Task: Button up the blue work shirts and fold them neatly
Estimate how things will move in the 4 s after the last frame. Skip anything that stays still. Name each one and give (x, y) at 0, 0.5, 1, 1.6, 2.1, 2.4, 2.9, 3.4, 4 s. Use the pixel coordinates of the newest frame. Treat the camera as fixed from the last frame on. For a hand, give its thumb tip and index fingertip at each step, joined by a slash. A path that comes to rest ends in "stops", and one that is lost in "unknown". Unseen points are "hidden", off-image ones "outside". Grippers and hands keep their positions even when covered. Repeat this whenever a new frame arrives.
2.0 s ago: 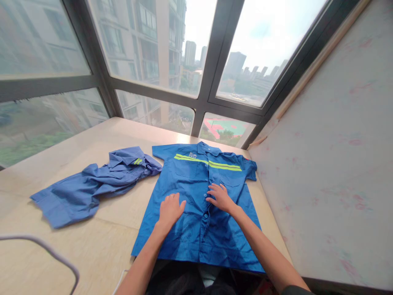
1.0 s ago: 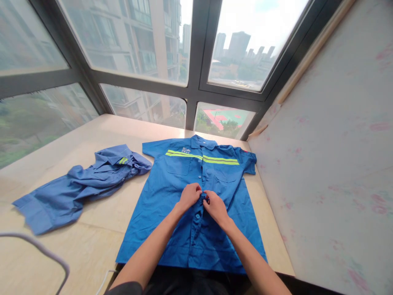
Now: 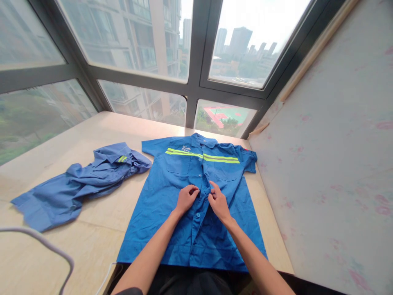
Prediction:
right hand: (211, 195)/(209, 181) (206, 190)/(201, 188) (205, 191)/(203, 194) (203, 189)/(198, 191) (202, 189)/(197, 189) (203, 189)/(197, 189) stops

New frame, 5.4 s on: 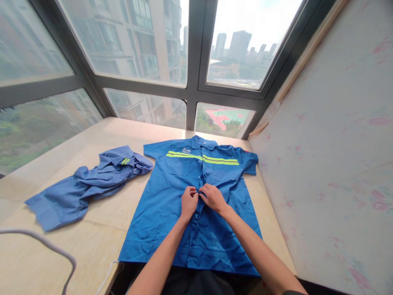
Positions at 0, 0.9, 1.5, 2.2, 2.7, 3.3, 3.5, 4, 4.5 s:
bright blue work shirt with yellow stripes: (196, 204) (197, 205) (196, 205) (197, 205) (197, 205) (196, 196) stops
left hand: (196, 193)/(196, 190) (201, 205)/(197, 192) (199, 207)/(196, 193) (199, 206)/(196, 192) (199, 206)/(196, 193) (199, 178)/(201, 175) (199, 179)/(200, 181) (199, 179)/(201, 180) (200, 177)/(201, 178)
right hand: (200, 194)/(199, 192) (216, 200)/(216, 189) (220, 198)/(232, 189) (223, 196)/(234, 190) (223, 198)/(234, 191) (206, 180)/(201, 171) (205, 181)/(198, 177) (205, 179)/(203, 179) (205, 179)/(202, 180)

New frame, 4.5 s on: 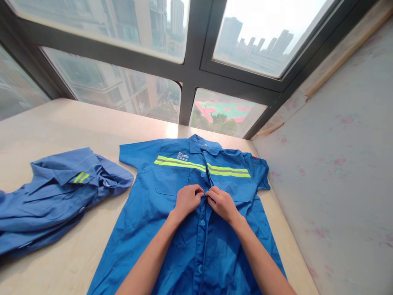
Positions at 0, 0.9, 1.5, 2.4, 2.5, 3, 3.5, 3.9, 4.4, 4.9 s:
left hand: (202, 193)/(204, 193) (202, 191)/(204, 190) (202, 188)/(202, 189) (200, 188)/(198, 188) (199, 187)/(198, 188) (200, 188)/(198, 190) (204, 197)/(203, 192) stops
right hand: (209, 195)/(204, 196) (210, 192)/(204, 192) (208, 192)/(202, 190) stops

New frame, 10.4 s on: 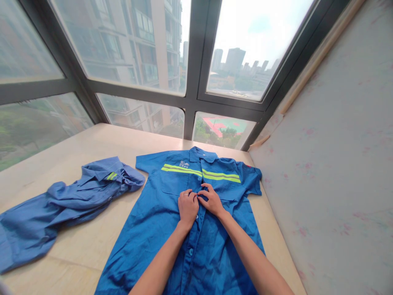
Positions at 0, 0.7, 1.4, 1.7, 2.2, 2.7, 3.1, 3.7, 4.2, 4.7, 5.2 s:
left hand: (194, 196)/(197, 195) (196, 200)/(197, 195) (203, 205)/(197, 193) stops
right hand: (200, 197)/(197, 195) (199, 197)/(198, 196) (209, 187)/(208, 186) (209, 187)/(208, 186) (209, 188)/(207, 186) (206, 191)/(205, 187) (206, 191)/(204, 188) (204, 192)/(202, 184) (205, 193)/(200, 189) (205, 192)/(202, 189) (206, 188)/(204, 187)

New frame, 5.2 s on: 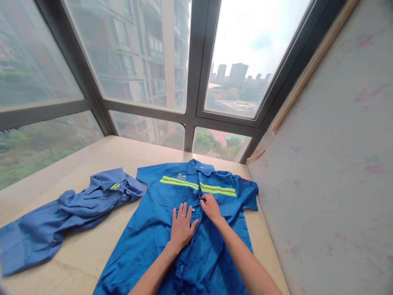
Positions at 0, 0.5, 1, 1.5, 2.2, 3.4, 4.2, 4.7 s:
bright blue work shirt with yellow stripes: (189, 231) (189, 233) (189, 237) (190, 239) stops
left hand: (197, 220)/(192, 207) (197, 220)/(192, 207) (197, 226)/(192, 211) (197, 226)/(192, 214) (198, 206)/(199, 204) (196, 196)/(198, 198) stops
right hand: (202, 200)/(200, 200) (204, 203)/(201, 201) (205, 208)/(201, 205) (206, 210)/(202, 208) (206, 205)/(202, 193) (200, 197)/(198, 199) (198, 196)/(197, 199) (200, 196)/(196, 196)

